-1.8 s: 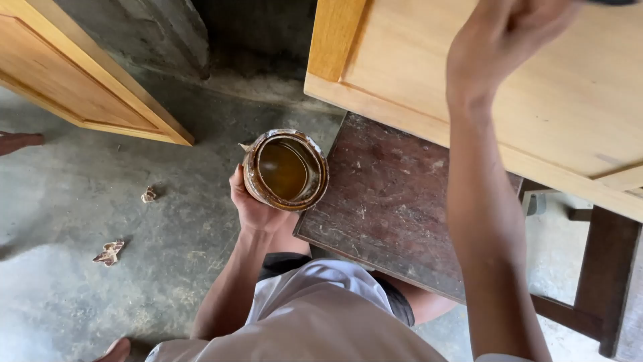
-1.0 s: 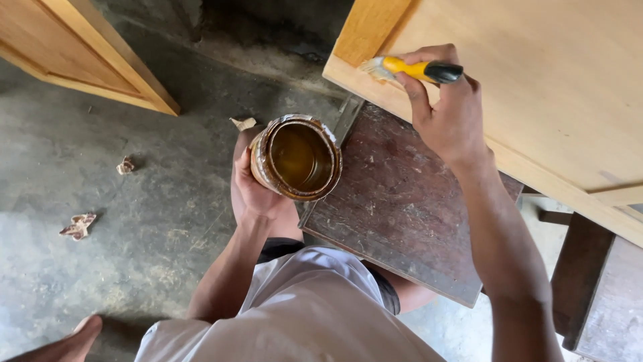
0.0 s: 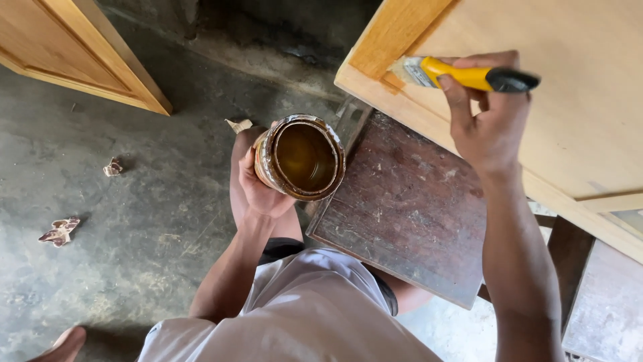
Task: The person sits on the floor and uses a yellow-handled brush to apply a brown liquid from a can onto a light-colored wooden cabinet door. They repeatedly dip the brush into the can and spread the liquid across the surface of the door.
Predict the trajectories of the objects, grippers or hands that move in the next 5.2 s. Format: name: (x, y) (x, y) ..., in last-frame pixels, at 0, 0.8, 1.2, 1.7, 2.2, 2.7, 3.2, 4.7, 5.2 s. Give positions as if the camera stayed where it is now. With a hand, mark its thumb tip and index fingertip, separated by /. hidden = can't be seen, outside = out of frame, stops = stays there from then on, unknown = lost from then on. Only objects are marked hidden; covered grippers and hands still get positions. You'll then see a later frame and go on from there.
open can of varnish: (298, 158) (304, 160) (306, 159) (295, 158) (289, 160) (298, 160) (335, 163) (383, 168) (389, 171)
yellow-handled paintbrush: (447, 72) (425, 87) (530, 29) outside outside outside (510, 166) (418, 172) (432, 177)
left hand: (251, 150)/(280, 129) (258, 149)/(273, 145) (260, 145)/(287, 135) (251, 147)/(283, 130) (245, 150)/(279, 133) (253, 150)/(285, 132) (288, 142)/(322, 133) (357, 130)/(395, 119) (363, 133)/(398, 122)
right hand: (437, 81)/(447, 71) (420, 91)/(431, 79) (530, 24)/(545, 18) outside/(619, 30) outside (609, 6)/(633, 26) (495, 169)/(517, 157) (413, 190)/(427, 174) (421, 191)/(441, 176)

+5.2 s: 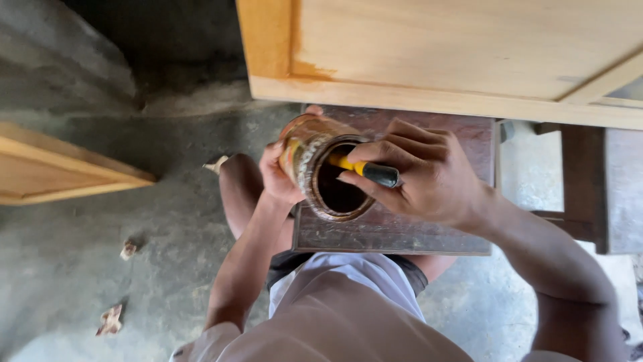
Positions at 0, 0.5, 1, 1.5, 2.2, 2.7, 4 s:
open can of varnish: (327, 166) (337, 145) (321, 149) (293, 173) (275, 171) (227, 182) (248, 171)
yellow-handled paintbrush: (348, 163) (427, 136) outside outside outside outside outside
left hand: (281, 143)/(316, 114) (288, 134)/(316, 119) (275, 149)/(313, 137) (244, 172)/(270, 154) (226, 173)/(253, 152) (180, 191)/(209, 164) (204, 173)/(233, 153)
right hand: (344, 180)/(354, 159) (448, 137)/(447, 140) outside outside outside outside outside

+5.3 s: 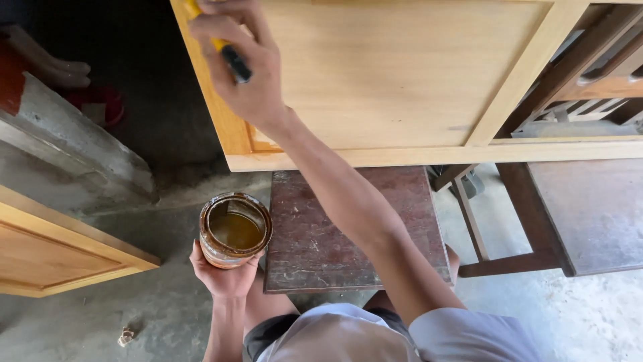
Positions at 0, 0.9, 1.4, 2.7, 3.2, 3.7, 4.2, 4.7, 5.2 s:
open can of varnish: (235, 230) (239, 231) (218, 243) (280, 219) (294, 226) (283, 222) (279, 219) (255, 224) (249, 233)
yellow-handled paintbrush: (203, 18) (363, 61) (224, 62) hidden (461, 90) (407, 80) (468, 94) (398, 164) (246, 220)
left hand: (197, 241)/(224, 214) (199, 240)/(225, 217) (177, 256)/(198, 234) (262, 217)/(287, 200) (259, 218)/(281, 207) (252, 222)/(277, 205) (246, 222)/(273, 204) (212, 225)/(234, 200) (209, 231)/(232, 201)
right hand: (208, 33)/(196, 35) (360, 72)/(362, 87) (218, 76)/(235, 96) unknown

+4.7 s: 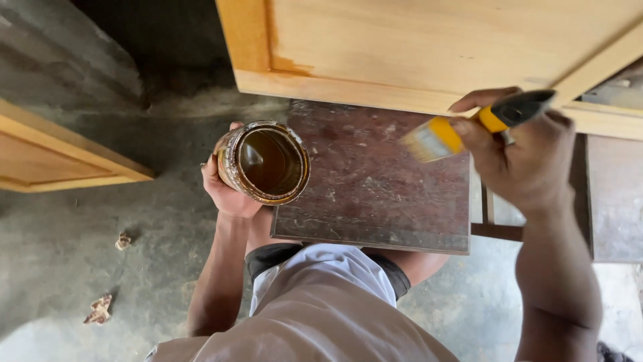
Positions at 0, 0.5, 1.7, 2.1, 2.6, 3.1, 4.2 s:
open can of varnish: (263, 163) (256, 175) (267, 168) (271, 154) (251, 139) (220, 137) (194, 142)
yellow-handled paintbrush: (467, 127) (257, 166) (322, 152) (347, 162) (398, 139) (428, 139) (328, 133)
left hand: (212, 158)/(239, 130) (208, 166)/(237, 132) (218, 163)/(239, 126) (221, 154)/(240, 121) (215, 150)/(249, 122) (190, 156)/(228, 127) (184, 169)/(221, 124)
right hand: (470, 120)/(463, 110) (260, 180)/(260, 162) (347, 154)/(351, 141) (356, 187)/(355, 167) (404, 153)/(403, 145) (424, 152)/(426, 143) (335, 149)/(336, 123)

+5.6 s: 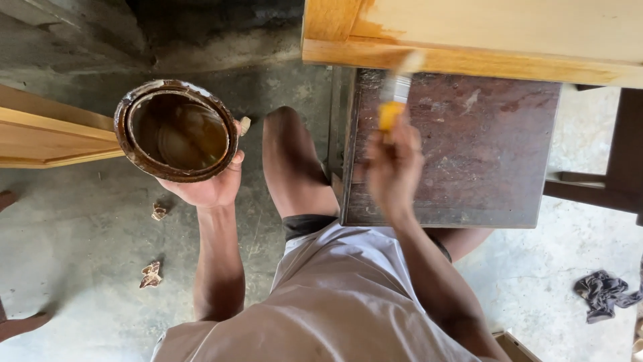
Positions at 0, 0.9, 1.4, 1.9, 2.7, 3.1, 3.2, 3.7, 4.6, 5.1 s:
open can of varnish: (178, 132) (178, 140) (183, 136) (196, 142) (208, 145) (269, 130) (289, 132) (304, 144) (311, 146) (292, 160)
yellow-handled paintbrush: (390, 116) (298, 120) (353, 107) (357, 123) (354, 118) (561, 119) (592, 119) (525, 115) outside hidden
left hand: (150, 166)/(184, 121) (146, 173)/(186, 128) (149, 170)/(187, 122) (163, 168)/(202, 124) (201, 169)/(230, 118) (263, 150)/(291, 106) (282, 149)/(311, 106) (298, 178)/(319, 119) (285, 170)/(300, 128) (243, 183)/(265, 146)
right hand: (390, 130)/(385, 110) (303, 145)/(307, 105) (358, 131)/(362, 94) (367, 142)/(370, 106) (359, 138)/(365, 105) (553, 134)/(565, 108) (586, 135)/(600, 109) (513, 135)/(527, 110) outside unknown

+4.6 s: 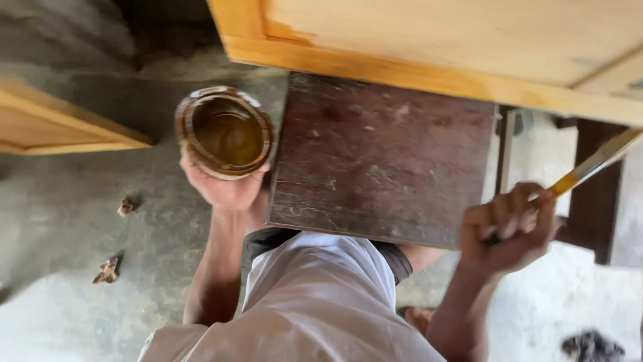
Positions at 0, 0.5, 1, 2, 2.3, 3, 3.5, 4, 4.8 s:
open can of varnish: (224, 133) (214, 149) (216, 148) (181, 168) (180, 168) (202, 154) (204, 148) (221, 139) (312, 152)
yellow-handled paintbrush: (565, 185) hidden hidden (277, 100) (275, 99) (278, 103) (253, 99) (493, 144) (508, 182)
left hand: (189, 151)/(216, 114) (160, 164)/(188, 132) (163, 162)/(195, 131) (133, 193)/(150, 155) (134, 192)/(154, 159) (156, 174)/(180, 146) (158, 169)/(192, 139) (183, 151)/(211, 116) (254, 134)/(293, 107)

